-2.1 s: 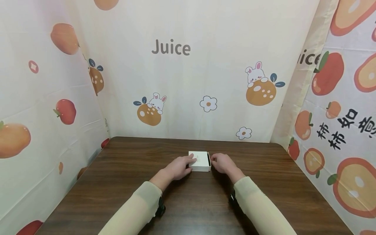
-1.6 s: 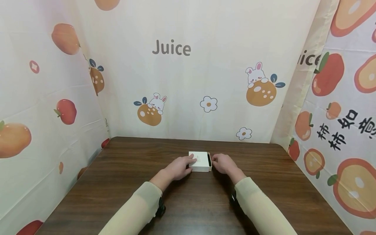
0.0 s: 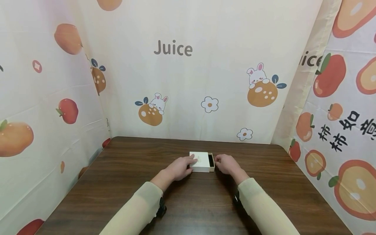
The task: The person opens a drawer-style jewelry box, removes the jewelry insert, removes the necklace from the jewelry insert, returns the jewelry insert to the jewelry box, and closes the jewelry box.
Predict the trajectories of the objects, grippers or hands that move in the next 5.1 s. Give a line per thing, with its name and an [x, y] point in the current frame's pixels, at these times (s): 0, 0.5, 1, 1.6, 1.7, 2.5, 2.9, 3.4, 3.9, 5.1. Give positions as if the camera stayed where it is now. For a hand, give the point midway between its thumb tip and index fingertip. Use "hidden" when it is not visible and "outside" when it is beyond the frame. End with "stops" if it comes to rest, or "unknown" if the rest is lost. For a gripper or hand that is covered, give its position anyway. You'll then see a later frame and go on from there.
right hand: [216, 165] [217, 165] [217, 165] [220, 165] [221, 165] [224, 165] [225, 165] [225, 165] [226, 166] [228, 161]

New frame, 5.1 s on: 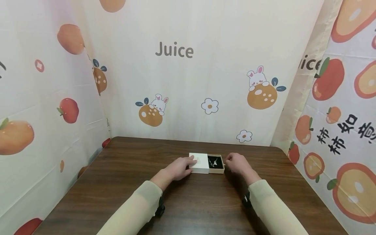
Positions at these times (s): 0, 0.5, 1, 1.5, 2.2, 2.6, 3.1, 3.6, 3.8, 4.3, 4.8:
black square jewelry insert: [215, 163] [215, 163] [215, 163] [215, 162] [215, 161] [215, 160] [215, 160] [216, 159] [217, 157] [217, 147] [215, 142]
silver pendant necklace: [215, 163] [215, 163] [215, 163] [215, 163] [215, 161] [214, 160] [213, 160] [214, 160] [215, 157] [216, 147] [216, 144]
right hand: [227, 163] [221, 161] [220, 164] [220, 163] [221, 159] [221, 156] [220, 162] [222, 160] [224, 158] [225, 149] [224, 144]

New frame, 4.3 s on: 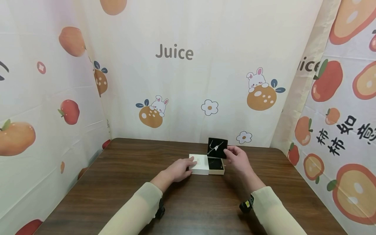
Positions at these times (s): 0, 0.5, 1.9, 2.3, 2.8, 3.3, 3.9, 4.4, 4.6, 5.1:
black square jewelry insert: [217, 148] [215, 143] [205, 140] stops
silver pendant necklace: [216, 148] [216, 145] [205, 144] stops
left hand: [195, 168] [195, 168] [194, 168] [194, 167] [191, 149] [195, 144] [207, 147] stops
right hand: [225, 150] [224, 146] [214, 143] [213, 144] stops

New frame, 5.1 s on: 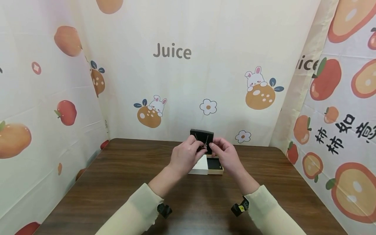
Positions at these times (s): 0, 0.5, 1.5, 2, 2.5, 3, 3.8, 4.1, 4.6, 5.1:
silver pendant necklace: [205, 145] [206, 145] [200, 131] [193, 123] [183, 115] [180, 114] [163, 118] [164, 126] [165, 136] [163, 145]
left hand: [205, 149] [205, 149] [199, 130] [189, 119] [173, 105] [167, 102] [160, 105] [163, 113] [163, 126] [160, 134]

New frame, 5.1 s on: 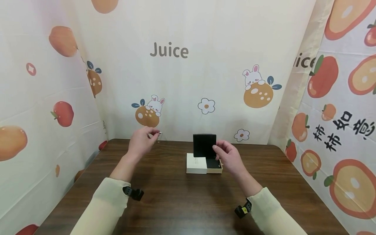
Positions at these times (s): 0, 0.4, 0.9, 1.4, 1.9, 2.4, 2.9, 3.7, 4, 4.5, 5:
black square jewelry insert: [204, 146] [204, 146] [206, 145] [205, 145] [205, 145] [205, 144] [206, 145] [207, 143] [209, 143] [211, 141] [215, 141]
silver pendant necklace: [162, 145] [161, 154] [160, 163] stops
left hand: [159, 134] [154, 139] [154, 149] [156, 162] [156, 166] [160, 159] [183, 160] [192, 168] stops
right hand: [214, 147] [214, 147] [215, 146] [215, 146] [214, 146] [215, 146] [215, 146] [217, 145] [217, 145] [220, 143] [223, 142]

